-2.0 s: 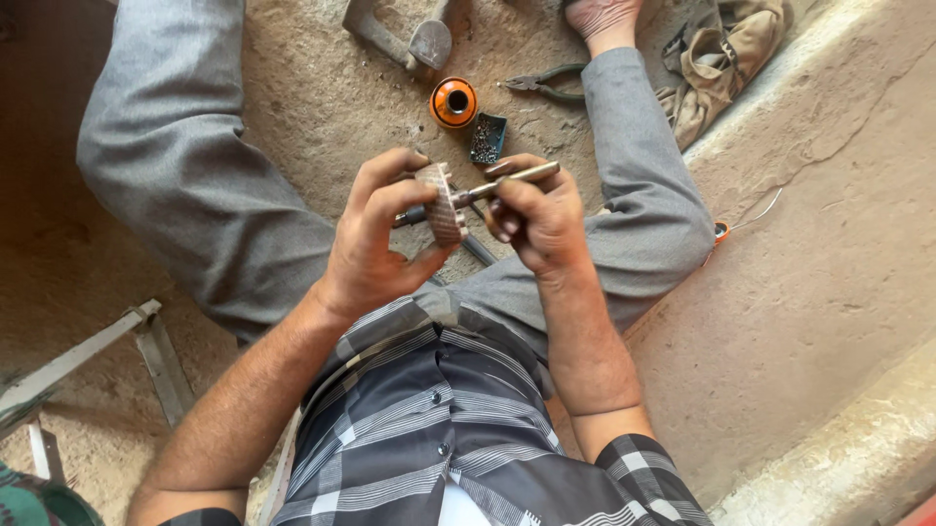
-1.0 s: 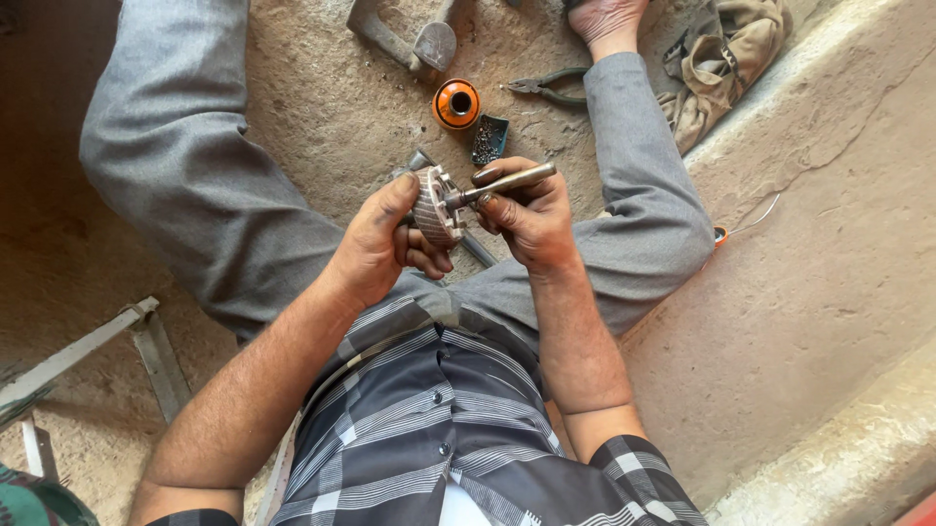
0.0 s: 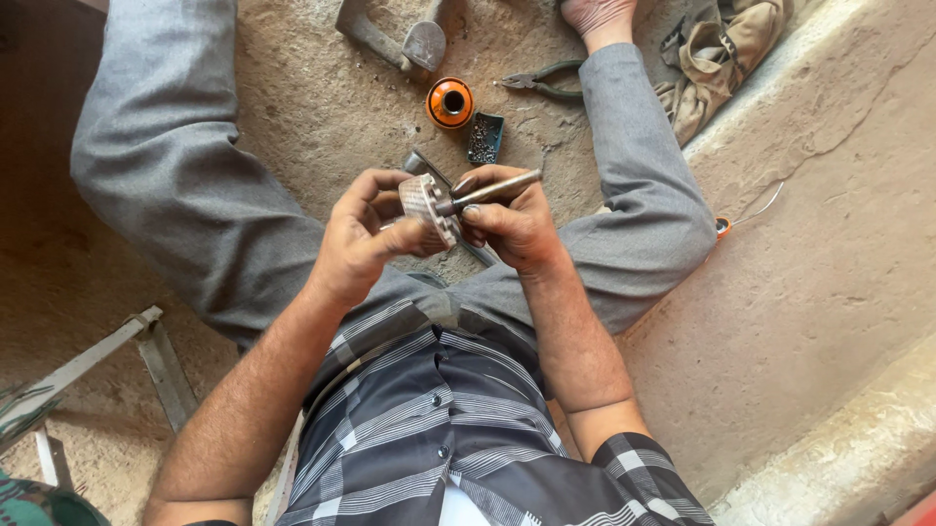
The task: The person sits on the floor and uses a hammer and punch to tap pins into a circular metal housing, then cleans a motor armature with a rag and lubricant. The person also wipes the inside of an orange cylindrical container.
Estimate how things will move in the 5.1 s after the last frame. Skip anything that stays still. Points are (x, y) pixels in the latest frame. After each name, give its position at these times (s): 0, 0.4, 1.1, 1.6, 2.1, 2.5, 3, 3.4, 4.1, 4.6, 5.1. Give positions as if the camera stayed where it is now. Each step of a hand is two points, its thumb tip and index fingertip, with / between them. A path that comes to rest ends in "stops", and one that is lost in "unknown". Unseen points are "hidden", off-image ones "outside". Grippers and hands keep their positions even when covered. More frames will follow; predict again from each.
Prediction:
metal motor rotor with shaft: (429, 210) (431, 216) (350, 202) (362, 210) (357, 208) (387, 182) (526, 221) (546, 258) (527, 273) (516, 280) (472, 259)
beige rag: (718, 64) (718, 64) (749, 59) (722, 45) (702, 68) (804, 71) (722, 169) (671, 208) (666, 210) (646, 207) (640, 209)
left hand: (412, 224)/(410, 187) (435, 256)/(413, 192) (340, 224)/(326, 170) (355, 230)/(342, 176) (345, 234)/(335, 181) (399, 226)/(360, 152) (521, 265)/(531, 179) (527, 299)/(555, 232) (506, 312)/(544, 288) (502, 311)/(539, 292) (471, 282)/(475, 207)
right hand: (468, 213)/(460, 189) (462, 215)/(455, 195) (697, 110)/(705, 77) (697, 133)/(705, 128) (706, 130)/(732, 129) (856, 141)/(904, 90) (839, 284)/(867, 243) (665, 311)/(660, 288) (563, 294)/(546, 273) (553, 297)/(544, 269) (547, 263)/(545, 240)

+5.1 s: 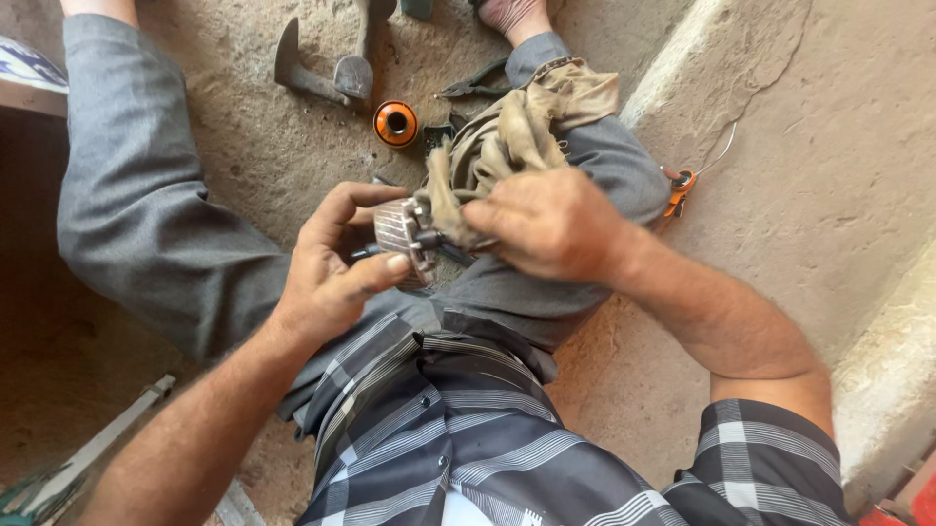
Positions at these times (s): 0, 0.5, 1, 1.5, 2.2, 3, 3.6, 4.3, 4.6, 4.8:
metal motor rotor with shaft: (405, 243) (390, 242) (400, 245) (405, 249) (393, 245) (363, 244) (387, 252) (396, 241) stops
beige rag: (509, 146) (504, 145) (499, 141) (506, 136) (495, 128) (488, 126) (491, 138) (483, 138) stops
left hand: (405, 261)/(400, 195) (401, 282)/(383, 200) (411, 288)/(390, 202) (416, 281)/(386, 205) (407, 290)/(394, 198) (378, 270)/(380, 202) (403, 292)/(384, 197) (424, 264)/(377, 193) (420, 268)/(370, 197) (414, 290)/(379, 200)
right hand: (479, 231)/(468, 209) (513, 200)/(487, 210) (469, 250)/(462, 223) (455, 255)/(440, 224) (460, 239)/(436, 208) (460, 233)/(445, 200) (477, 210)/(468, 202) (432, 226)/(415, 211) (427, 237)/(414, 223) (442, 219)/(432, 206)

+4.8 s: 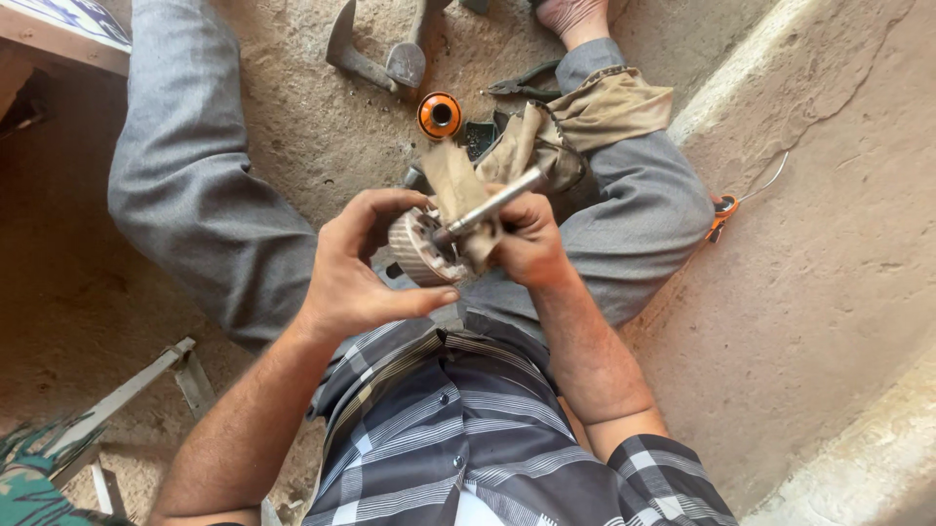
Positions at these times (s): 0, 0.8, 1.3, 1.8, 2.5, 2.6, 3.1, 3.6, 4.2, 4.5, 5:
metal motor rotor with shaft: (427, 245) (409, 229) (379, 246) (396, 252) (384, 217) (390, 214) (407, 228) (402, 225) (384, 212) (389, 219) (393, 238)
beige rag: (529, 149) (538, 145) (516, 165) (528, 166) (513, 156) stops
left hand: (445, 297)/(422, 202) (429, 289)/(380, 155) (374, 303)/(379, 180) (383, 307)/(370, 174) (358, 225)/(343, 142) (369, 228)/(347, 142) (413, 291)/(368, 146) (400, 260)/(368, 155) (387, 245)/(346, 154) (398, 256)/(351, 160) (403, 270)/(389, 173)
right hand: (479, 226)/(470, 211) (463, 252)/(459, 235) (432, 282)/(428, 264) (444, 293)/(441, 282) (475, 222)/(456, 188) (480, 221)/(459, 190) (452, 246)/(458, 231) (489, 209)/(463, 189) (485, 215)/(442, 196) (454, 238)/(443, 192) (438, 272)/(437, 261)

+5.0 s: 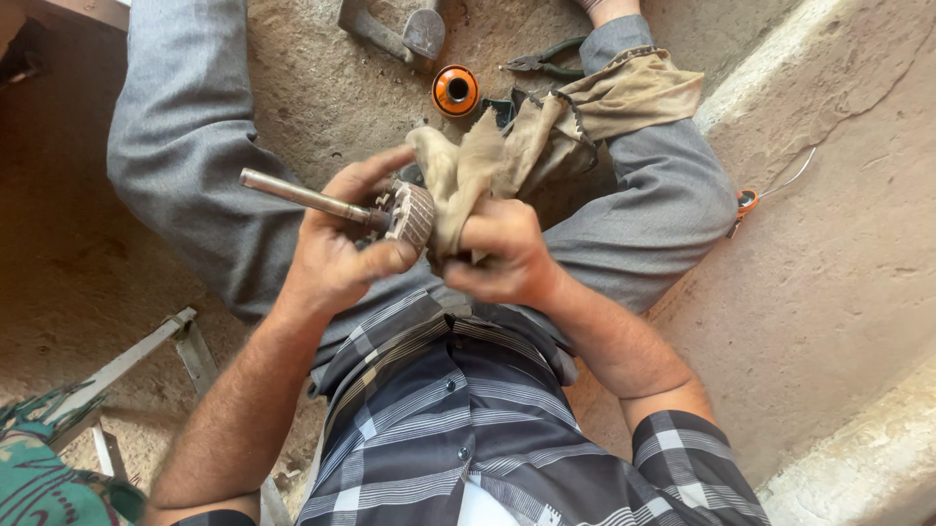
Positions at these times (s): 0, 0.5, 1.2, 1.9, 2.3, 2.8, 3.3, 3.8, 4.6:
metal motor rotor with shaft: (405, 222) (413, 216) (386, 205) (429, 256) (378, 219) (398, 222) (414, 247) (398, 233) (404, 230)
left hand: (416, 258)/(403, 151) (421, 246)/(418, 173) (376, 213)/(397, 162) (434, 298)/(432, 202) (385, 257)/(383, 161) (402, 251)/(400, 169) (437, 290)/(420, 195) (402, 272)/(398, 177) (413, 261)/(403, 183)
right hand: (449, 259)/(449, 248) (464, 242)/(465, 231) (477, 234)/(481, 205) (457, 217)/(463, 213) (528, 190)/(534, 180) (468, 233)/(466, 216) (458, 241)/(468, 234) (497, 206)/(491, 191) (455, 231)/(458, 212)

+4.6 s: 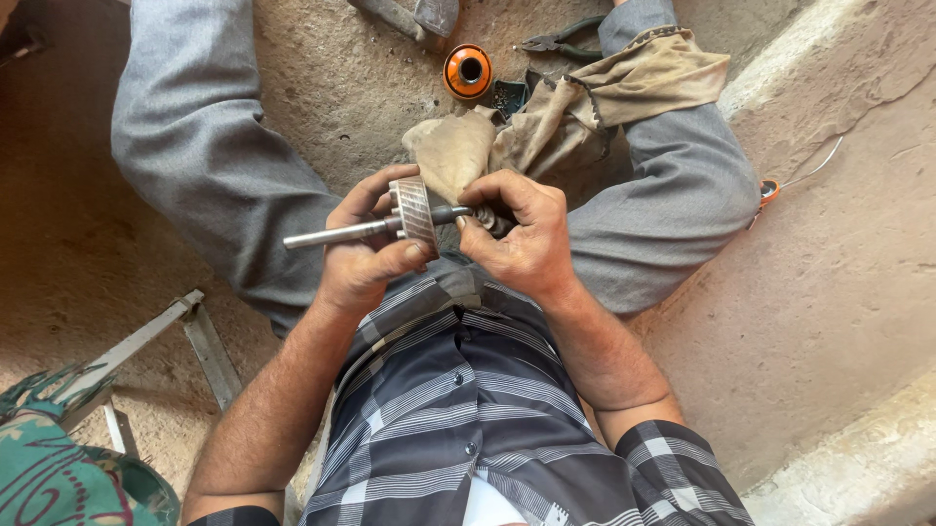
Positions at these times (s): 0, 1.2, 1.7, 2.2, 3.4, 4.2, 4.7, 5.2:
metal motor rotor with shaft: (411, 218) (423, 244) (415, 242) (407, 239) hidden hidden hidden hidden
beige rag: (559, 120) (550, 124) (552, 122) (551, 129) (550, 146) (553, 135) (552, 112) (556, 110)
left hand: (420, 250)/(410, 169) (448, 293)/(415, 204) (435, 296)/(403, 199) (425, 292)/(398, 192) unknown
right hand: (463, 219)/(467, 200) (470, 233)/(472, 210) (486, 223)/(474, 192) (497, 208)/(492, 193) (485, 216)/(484, 198) (537, 180)/(535, 164) (569, 141)/(578, 124) (472, 172)/(473, 165)

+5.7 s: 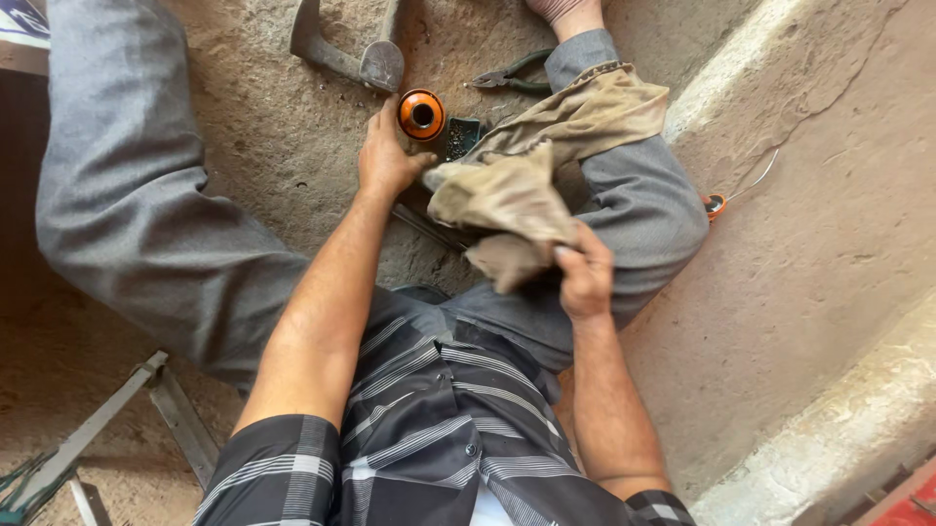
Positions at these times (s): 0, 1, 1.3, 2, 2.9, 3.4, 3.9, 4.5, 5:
beige rag: (534, 168) (513, 185) (536, 198) (529, 164) (527, 167) (528, 166) (522, 156) (540, 162) (533, 165)
orange cylindrical container: (420, 117) (460, 192) (479, 228) (464, 249) (450, 266) (457, 271) (443, 262) (446, 233) (454, 246)
left hand: (433, 162)/(391, 96) (489, 257)/(492, 202) (504, 253)/(490, 190) (483, 305)/(486, 208) (461, 317)/(468, 225) (458, 317)/(469, 230) (458, 300)/(450, 216) (474, 250)/(419, 213) (470, 274)/(444, 195)
right hand: (562, 248)/(549, 229) (481, 243)/(486, 208) (555, 163)/(543, 142) (541, 261)/(536, 241) (500, 241)/(500, 224) (488, 263)/(481, 244) (474, 257)/(452, 229) (439, 278)/(486, 220) (427, 292)/(466, 209)

